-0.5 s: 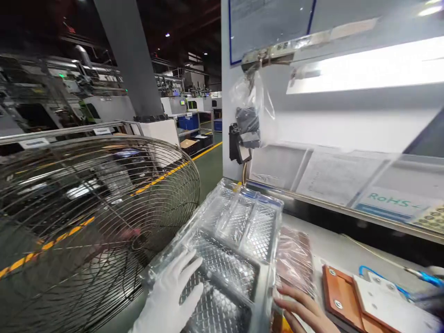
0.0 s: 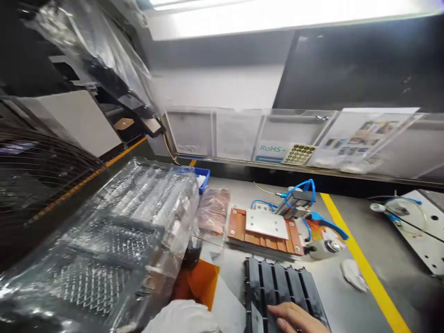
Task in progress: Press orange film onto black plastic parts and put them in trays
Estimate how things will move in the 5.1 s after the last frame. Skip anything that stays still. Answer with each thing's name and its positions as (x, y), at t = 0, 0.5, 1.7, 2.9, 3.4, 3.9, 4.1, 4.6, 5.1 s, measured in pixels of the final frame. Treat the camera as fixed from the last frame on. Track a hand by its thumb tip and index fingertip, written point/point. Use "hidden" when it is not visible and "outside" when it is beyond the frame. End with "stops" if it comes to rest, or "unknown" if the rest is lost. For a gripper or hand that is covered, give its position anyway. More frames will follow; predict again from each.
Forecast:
stack of orange film sheets: (200, 282) (200, 282) (235, 273) (252, 280) (239, 293) (227, 304) (215, 301) (211, 268) (211, 268)
orange film sheet: hidden hidden hidden hidden (258, 279) (289, 265) (314, 246) (266, 282) (262, 264)
left hand: outside/(214, 329) (198, 304)/(196, 292) (228, 299)/(234, 292) unknown

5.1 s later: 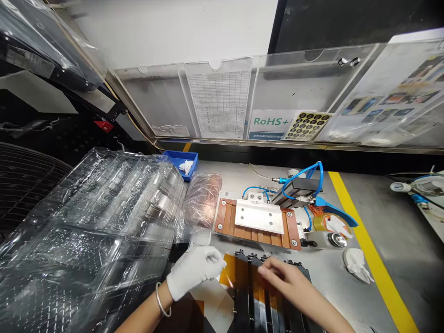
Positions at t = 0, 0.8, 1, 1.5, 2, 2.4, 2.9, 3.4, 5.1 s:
orange film sheet: (244, 276) (260, 222) (260, 219) (258, 218) (260, 217) (259, 216) (259, 218) (259, 218) hidden
black plastic part: (241, 298) (241, 298) (241, 298) (241, 298) (241, 298) (241, 298) (241, 298) (239, 285) (260, 217)
left hand: (223, 263)/(220, 270) (237, 215)/(234, 218) (238, 212)/(235, 215) (236, 212)/(233, 214) (237, 211)/(234, 214) (238, 212)/(235, 215) (228, 240)/(226, 224) (240, 291)/(237, 278) (264, 241)/(267, 233)
right hand: (258, 268)/(263, 280) (281, 218)/(289, 231) (280, 215)/(286, 225) (277, 214)/(286, 222) (290, 216)/(301, 228) (312, 235)/(305, 238) (318, 277)/(312, 270) (299, 290)/(292, 284) (300, 269)/(293, 261)

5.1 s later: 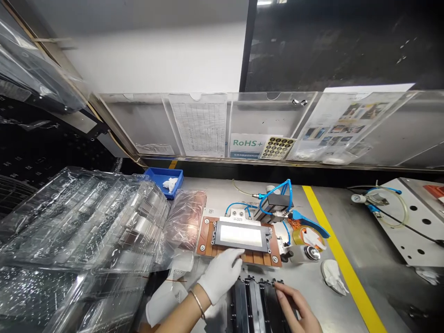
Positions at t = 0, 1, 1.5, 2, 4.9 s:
black plastic part: (241, 236) (242, 236) (245, 285) (236, 310) (254, 297)
left hand: (245, 261)/(248, 253) (218, 234)/(217, 229) (212, 276)/(209, 268) unknown
right hand: (280, 289)/(274, 281) (270, 247)/(265, 243) (282, 311)/(276, 294) outside/(259, 302) outside/(273, 297)

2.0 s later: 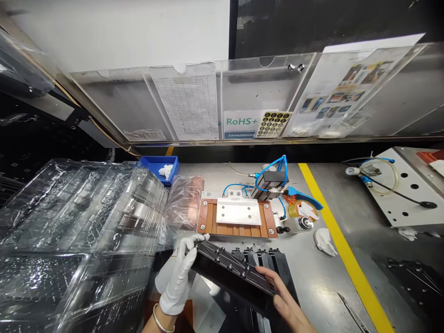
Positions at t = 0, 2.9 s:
black plastic part: (234, 276) (250, 264)
right hand: (275, 294)/(255, 267) (265, 291)/(268, 262)

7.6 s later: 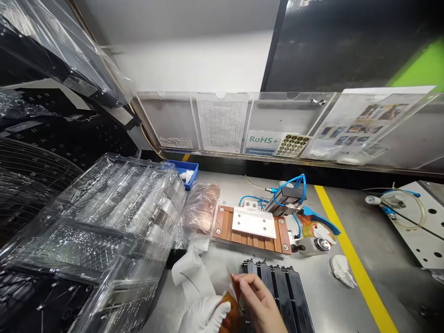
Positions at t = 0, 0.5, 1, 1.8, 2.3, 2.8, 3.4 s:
orange film sheet: (235, 289) (276, 273) (260, 291) (261, 243) (255, 223) stops
right hand: (244, 280)/(239, 285) (310, 263)/(308, 264) (257, 265)/(256, 271) (285, 240)/(280, 249) (270, 218)/(279, 230) (270, 218)/(280, 227) (291, 227)/(294, 236)

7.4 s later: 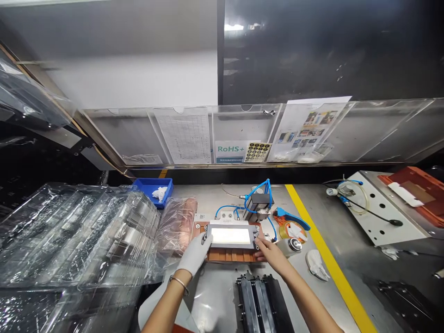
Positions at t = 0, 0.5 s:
black plastic part: (231, 236) (230, 287)
right hand: (255, 239)/(251, 241) (270, 310)/(264, 292)

